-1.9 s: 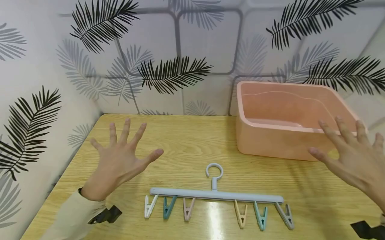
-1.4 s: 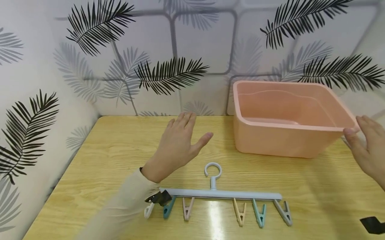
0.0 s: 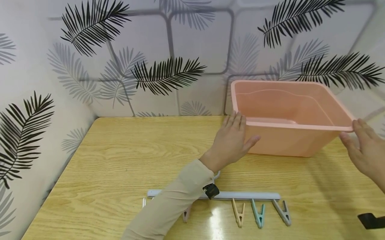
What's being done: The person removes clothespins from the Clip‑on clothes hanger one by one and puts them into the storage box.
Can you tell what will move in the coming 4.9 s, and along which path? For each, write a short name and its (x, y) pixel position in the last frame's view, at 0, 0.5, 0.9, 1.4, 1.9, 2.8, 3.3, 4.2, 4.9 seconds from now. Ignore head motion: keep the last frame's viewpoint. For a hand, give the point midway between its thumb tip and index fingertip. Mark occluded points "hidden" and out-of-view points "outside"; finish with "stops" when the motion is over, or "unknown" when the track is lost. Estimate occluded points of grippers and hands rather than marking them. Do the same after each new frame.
pink plastic storage box: (286, 119) (286, 119) (280, 119) (264, 118) (249, 119) (223, 120) (212, 121) (214, 122) (216, 122)
left hand: (248, 125) (249, 126) (242, 127) (227, 128) (211, 128) (182, 131) (170, 133) (171, 133) (174, 133)
right hand: (339, 125) (336, 126) (326, 127) (306, 130) (291, 130) (263, 132) (254, 134) (255, 134) (258, 133)

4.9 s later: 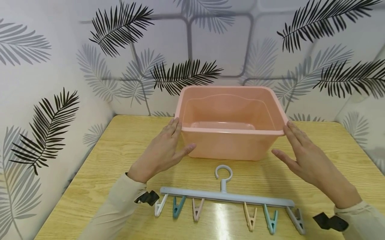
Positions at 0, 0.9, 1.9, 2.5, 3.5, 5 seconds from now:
light blue clip-on hanger: (224, 196) (224, 196) (224, 196) (224, 196) (224, 196) (231, 164)
gray clothespin: (297, 221) (297, 221) (301, 225) (302, 229) (302, 229) (292, 180)
mint green clothespin: (271, 221) (271, 221) (272, 220) (272, 220) (272, 220) (274, 177)
left hand: (189, 131) (176, 160) (183, 188) (183, 189) (183, 189) (180, 158)
right hand: (273, 136) (281, 159) (266, 191) (264, 195) (265, 195) (281, 167)

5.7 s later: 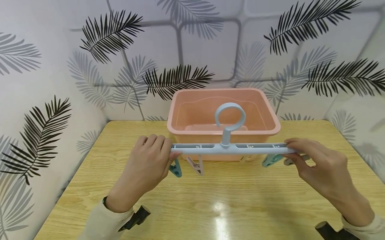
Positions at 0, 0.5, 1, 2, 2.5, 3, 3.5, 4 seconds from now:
light blue clip-on hanger: (226, 149) (223, 142) (224, 142) (219, 136) (219, 139) (216, 139) stops
gray clothespin: (291, 161) (288, 153) (287, 154) (291, 147) (295, 150) (300, 149) (305, 152) (302, 152)
mint green clothespin: (271, 160) (268, 152) (268, 153) (266, 149) (267, 153) (260, 148) stops
left hand: (175, 149) (177, 145) (181, 144) (176, 140) (174, 141) (173, 141) (170, 141) (170, 144)
right hand: (281, 149) (278, 142) (276, 141) (289, 142) (278, 148) (285, 146) (291, 145) (291, 144)

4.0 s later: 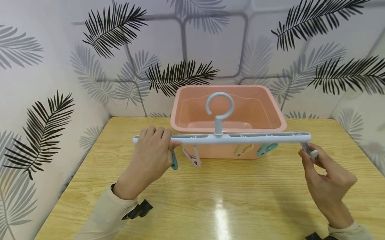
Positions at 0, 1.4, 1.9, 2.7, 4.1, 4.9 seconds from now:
light blue clip-on hanger: (218, 138) (223, 138) (221, 138) (218, 137) (215, 145) (214, 150)
gray clothespin: (310, 151) (317, 159) (315, 159) (318, 160) (307, 131) (283, 114)
mint green clothespin: (266, 149) (272, 154) (270, 152) (266, 152) (263, 161) (261, 167)
right hand: (298, 144) (305, 150) (304, 152) (308, 154) (297, 128) (279, 117)

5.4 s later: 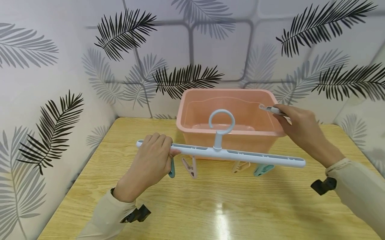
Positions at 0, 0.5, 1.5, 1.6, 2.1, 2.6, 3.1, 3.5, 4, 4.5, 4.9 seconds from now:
light blue clip-on hanger: (218, 153) (217, 155) (218, 154) (219, 153) (222, 148) (222, 146) (223, 147) (223, 150) (223, 150) (221, 150) (220, 151)
gray clothespin: (273, 110) (262, 109) (249, 128) stops
mint green clothespin: (263, 170) (262, 172) (263, 170) (264, 170) (268, 164) (270, 163) (270, 166) (268, 172) (272, 174) (279, 169) (281, 168)
left hand: (174, 148) (175, 149) (176, 149) (177, 148) (180, 146) (180, 146) (182, 146) (182, 147) (182, 148) stops
right hand: (268, 114) (258, 114) (262, 110) (268, 111) (291, 122) (280, 153) (271, 164) (265, 164) (262, 169) (269, 168) (270, 167)

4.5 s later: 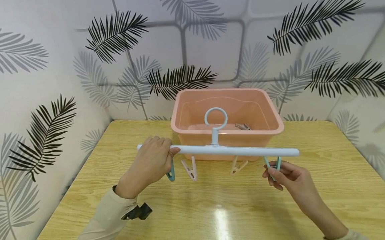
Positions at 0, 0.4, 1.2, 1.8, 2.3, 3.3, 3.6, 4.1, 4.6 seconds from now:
light blue clip-on hanger: (215, 150) (214, 152) (218, 148) (220, 148) (221, 149) (219, 151) (219, 152) (216, 160) (217, 152)
mint green clothespin: (273, 167) (275, 167) (282, 161) (282, 160) (282, 159) (276, 167) (278, 167) (274, 173) (278, 165)
left hand: (175, 150) (174, 152) (177, 153) (179, 154) (180, 156) (178, 152) (178, 152) (177, 159) (177, 158)
right hand: (263, 167) (265, 166) (272, 161) (276, 163) (275, 161) (271, 168) (271, 171) (271, 170) (267, 164)

